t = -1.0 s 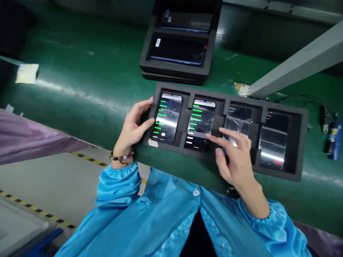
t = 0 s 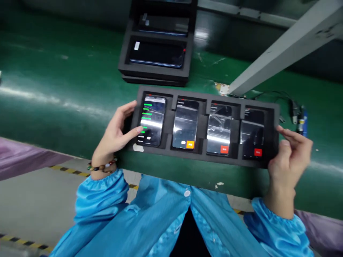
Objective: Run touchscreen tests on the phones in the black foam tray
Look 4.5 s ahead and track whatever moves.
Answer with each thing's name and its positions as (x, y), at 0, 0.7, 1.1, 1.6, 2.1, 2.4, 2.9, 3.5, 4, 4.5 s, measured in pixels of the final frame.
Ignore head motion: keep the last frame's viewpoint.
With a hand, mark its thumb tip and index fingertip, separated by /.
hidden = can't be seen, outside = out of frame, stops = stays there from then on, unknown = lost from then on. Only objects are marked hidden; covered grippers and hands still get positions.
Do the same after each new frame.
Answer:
left hand: (145, 129)/(136, 102) (146, 106)/(139, 93) (147, 106)/(139, 92) (149, 104)/(141, 91) (148, 104)/(140, 92) (145, 104)/(142, 93) (148, 107)/(145, 95) (146, 107)/(146, 97) (141, 104)/(141, 96) (138, 116)/(138, 102)
right hand: (283, 142)/(285, 131) (279, 137)/(281, 125) (279, 137)/(281, 125) (279, 146)/(277, 133) (262, 157)/(256, 148) (261, 158)/(256, 149) (234, 154)/(228, 146) (232, 150)/(226, 139) (218, 150)/(210, 140) (197, 149)/(188, 140)

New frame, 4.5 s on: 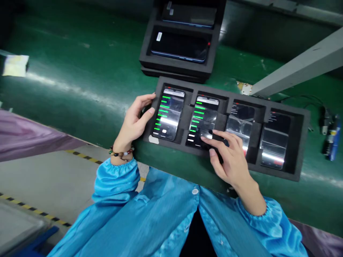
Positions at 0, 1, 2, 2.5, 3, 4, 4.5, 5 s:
left hand: (155, 110)/(155, 96) (163, 128)/(160, 99) (165, 100)/(160, 84) (165, 99)/(160, 84) (164, 98)/(160, 85) (164, 95)/(161, 87) (161, 94)/(160, 87) (161, 95)/(159, 86)
right hand: (212, 150)/(204, 139) (217, 150)/(210, 139) (304, 146)/(305, 132) (304, 147)/(306, 132) (304, 147)/(306, 132) (304, 146)/(306, 132) (304, 146)/(306, 132) (306, 151)/(303, 138)

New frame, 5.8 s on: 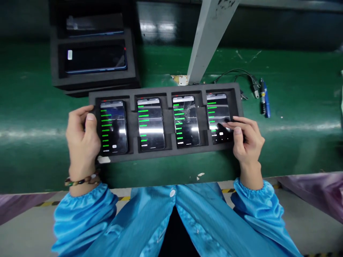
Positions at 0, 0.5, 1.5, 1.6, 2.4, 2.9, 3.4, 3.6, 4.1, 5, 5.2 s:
left hand: (93, 116)/(92, 106) (94, 117)/(94, 106) (146, 133)/(152, 123) (145, 134)/(151, 122) (91, 137)/(93, 124) (111, 147)/(96, 124) (98, 126)/(95, 111) (97, 122)/(94, 110) (92, 121)/(92, 110) stops
right hand: (236, 129)/(226, 125) (234, 127)/(225, 121) (234, 137)/(224, 129) (233, 137)/(224, 129) (163, 152)/(148, 141) (189, 141)/(179, 127) (237, 121)/(237, 106) (237, 119)/(237, 105) (241, 123)/(233, 113) (229, 129)/(221, 119) (219, 127)/(211, 118)

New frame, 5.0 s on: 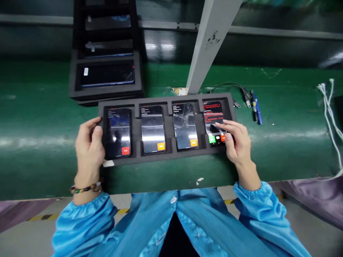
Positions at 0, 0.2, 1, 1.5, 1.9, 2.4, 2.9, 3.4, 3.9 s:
black touchscreen smartphone: (215, 124) (215, 124) (215, 124) (215, 124) (215, 124) (215, 124) (215, 124) (220, 131) (221, 132)
left hand: (100, 128)/(99, 117) (101, 128)/(99, 117) (100, 129)/(98, 117) (100, 129)/(98, 118) (99, 128)/(98, 117) (100, 127)/(100, 118) (166, 126)/(169, 121) (114, 122)/(112, 114) (138, 130)/(128, 114)
right hand: (225, 135)/(217, 126) (216, 133)/(208, 124) (227, 136)/(235, 119) (228, 140)/(223, 136) (227, 140)/(221, 135) (237, 98)/(234, 95) (205, 125)/(223, 105) (211, 126)/(231, 106) (175, 127)/(185, 106)

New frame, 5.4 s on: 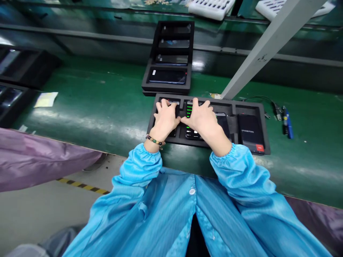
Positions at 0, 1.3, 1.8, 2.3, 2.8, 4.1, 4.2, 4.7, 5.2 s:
black touchscreen smartphone: (195, 121) (194, 128) stops
left hand: (178, 118)/(177, 106) (158, 129)/(162, 121) (158, 131)/(162, 124) (157, 132)/(156, 118) (154, 128)/(154, 116) (151, 129)/(159, 130) (152, 127)/(160, 127) (154, 129)/(161, 129) (144, 128)/(153, 126)
right hand: (184, 120)/(196, 103) (210, 136)/(202, 130) (214, 132)/(207, 125) (215, 130)/(208, 124) (211, 134)/(204, 127) (222, 130)/(212, 126) (231, 129)/(221, 125) (232, 133)/(223, 129) (239, 143)/(231, 136)

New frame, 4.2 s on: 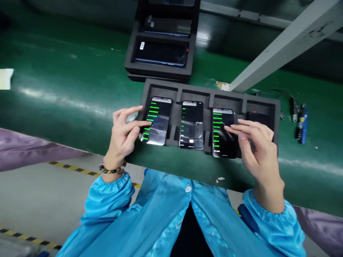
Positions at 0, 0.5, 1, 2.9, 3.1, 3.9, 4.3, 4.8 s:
short black USB adapter cable: (290, 95) (290, 95) (290, 95) hidden (286, 99) (331, 180) (317, 182) (314, 180)
left hand: (139, 127)/(151, 124) (141, 130)/(152, 128) (128, 129)/(142, 124) (153, 122)/(176, 112) (206, 113)/(216, 114) (268, 116)/(262, 116) (270, 114)/(259, 116) (271, 114)/(258, 116)
right hand: (239, 136)/(227, 129) (239, 138)/(227, 131) (246, 151)/(237, 143) (288, 100)/(283, 97) (267, 84)/(272, 93) (315, 186)/(296, 171) (258, 170)/(253, 167) (256, 169)/(253, 167)

